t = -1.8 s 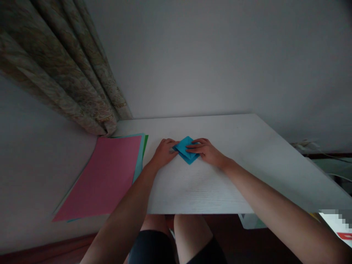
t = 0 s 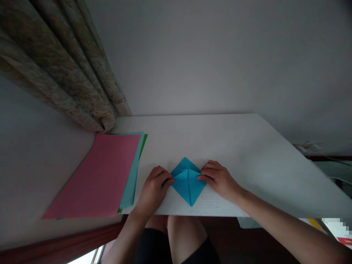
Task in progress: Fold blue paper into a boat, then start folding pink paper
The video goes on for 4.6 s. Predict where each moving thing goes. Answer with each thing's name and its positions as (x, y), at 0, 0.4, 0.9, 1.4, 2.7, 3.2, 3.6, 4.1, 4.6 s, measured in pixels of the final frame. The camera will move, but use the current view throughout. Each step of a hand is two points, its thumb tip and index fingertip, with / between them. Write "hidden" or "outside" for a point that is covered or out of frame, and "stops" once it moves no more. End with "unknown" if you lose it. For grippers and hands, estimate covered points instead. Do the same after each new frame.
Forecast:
blue folded paper: (188, 180) (195, 191) (197, 191) (197, 192) (198, 191) (196, 188) (194, 186) (195, 184) (197, 198)
left hand: (173, 176)/(174, 180) (178, 182)/(176, 189) (180, 184)/(179, 185) (182, 194)/(183, 185) (177, 194)/(185, 187) (174, 196)/(184, 186) (173, 201)/(187, 186) (173, 201)/(187, 186) (189, 180)/(184, 176)
right hand: (197, 175)/(198, 178) (205, 180)/(204, 183) (203, 181)/(202, 173) (187, 177)/(199, 183) (187, 173)/(192, 176) (188, 168)/(192, 170) (190, 164)/(191, 167) (197, 160)/(197, 165) (201, 182)/(203, 187)

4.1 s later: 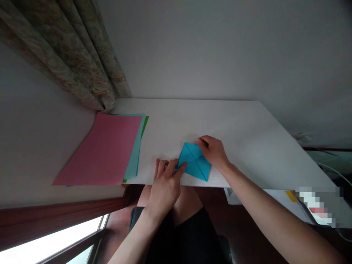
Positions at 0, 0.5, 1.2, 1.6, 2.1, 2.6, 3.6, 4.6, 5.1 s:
blue folded paper: (194, 161) (196, 173) (196, 174) (196, 175) (196, 175) (194, 176) (193, 176) (193, 170) (192, 159)
left hand: (174, 175)/(187, 163) (189, 158)/(184, 155) (189, 159)/(184, 160) (188, 159)/(183, 161) (188, 159)/(184, 161) (188, 160)/(184, 163) (178, 167)/(179, 162) (202, 192)/(198, 161) (198, 169)/(195, 153)
right hand: (198, 141)/(197, 146) (200, 160)/(201, 164) (213, 169)/(213, 173) (213, 169)/(216, 172) (211, 168)/(213, 170) (199, 163)/(201, 164) (203, 162)/(202, 166) (199, 157)/(201, 152) (198, 155)/(206, 142)

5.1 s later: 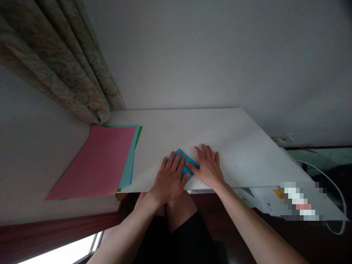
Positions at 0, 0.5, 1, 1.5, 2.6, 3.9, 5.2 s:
blue folded paper: (183, 164) (181, 165) (178, 149) (176, 149) (173, 151) (176, 143) (177, 142)
left hand: (188, 173)/(186, 158) (173, 161)/(173, 148) (173, 145)/(171, 136) (163, 142)/(164, 133) (168, 142)/(168, 137) (170, 139)/(168, 133) (173, 140)/(173, 139)
right hand: (189, 160)/(195, 147) (199, 160)/(200, 147) (175, 143)/(191, 131) (182, 145)/(195, 132) (178, 144)/(176, 137) (183, 134)/(183, 131) (180, 139)/(179, 134)

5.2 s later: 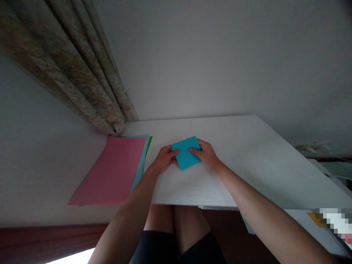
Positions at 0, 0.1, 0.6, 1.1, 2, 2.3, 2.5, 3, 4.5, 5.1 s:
blue folded paper: (186, 153) (187, 153) (184, 152) (184, 151) (180, 152) (181, 151) (181, 151) (184, 146) (187, 158) (187, 161)
left hand: (181, 150)/(181, 149) (183, 151)/(184, 150) (179, 144)/(182, 143) (178, 142)/(179, 142) (177, 143)/(172, 141) (178, 142)/(171, 139) (179, 143)/(173, 138) (185, 145)/(183, 149) (186, 151)/(185, 156) (187, 153)/(188, 158)
right hand: (189, 149)/(188, 144) (188, 150)/(188, 148) (191, 151)/(184, 146) (193, 154)/(185, 136) (189, 151)/(182, 153) (192, 150)/(186, 142) (189, 147)/(186, 147) (191, 146)/(191, 149) (189, 154)/(195, 164) (188, 156)/(197, 165)

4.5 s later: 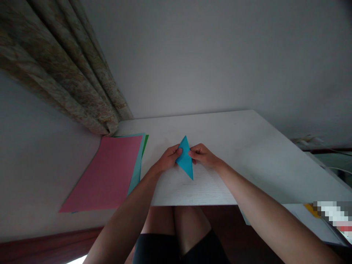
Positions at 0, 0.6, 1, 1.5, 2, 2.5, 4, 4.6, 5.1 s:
blue folded paper: (185, 157) (186, 159) (186, 165) (187, 167) (186, 168) (187, 161) (186, 161) (185, 166) (184, 164)
left hand: (184, 150)/(183, 155) (186, 152)/(186, 156) (188, 155)/(189, 160) (189, 157)/(191, 162) (188, 158)/(188, 164) (188, 153)/(187, 157) (188, 152)/(186, 156) (189, 155)/(184, 162) (186, 151)/(186, 160)
right hand: (187, 153)/(194, 162) (186, 155)/(196, 163) (188, 153)/(197, 161) (187, 150)/(196, 161) (190, 143)/(199, 155) (187, 150)/(196, 160) (186, 150)/(191, 159) (189, 142)/(194, 156) (188, 150)/(194, 159)

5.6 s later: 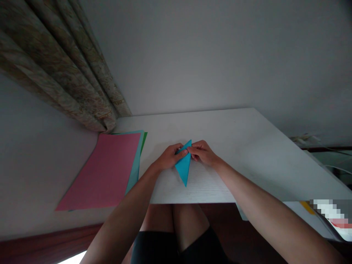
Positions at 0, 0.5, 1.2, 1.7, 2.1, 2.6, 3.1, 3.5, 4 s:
blue folded paper: (184, 163) (184, 157) (169, 141) (179, 153) (183, 153) (189, 141) (182, 147) (186, 146) (184, 156)
left hand: (190, 152)/(188, 155) (187, 147)/(185, 154) (167, 132)/(165, 141) (174, 136)/(174, 150) (183, 142)/(179, 145) (189, 154)/(184, 138) (182, 151)/(179, 134) (178, 147)/(184, 135) (173, 154)/(185, 147)
right hand: (186, 148)/(195, 159) (185, 144)/(191, 155) (186, 160)/(195, 163) (183, 150)/(188, 158) (182, 152)/(184, 154) (189, 144)/(190, 144) (188, 148)/(185, 141) (190, 144)/(185, 133) (187, 155)/(183, 144)

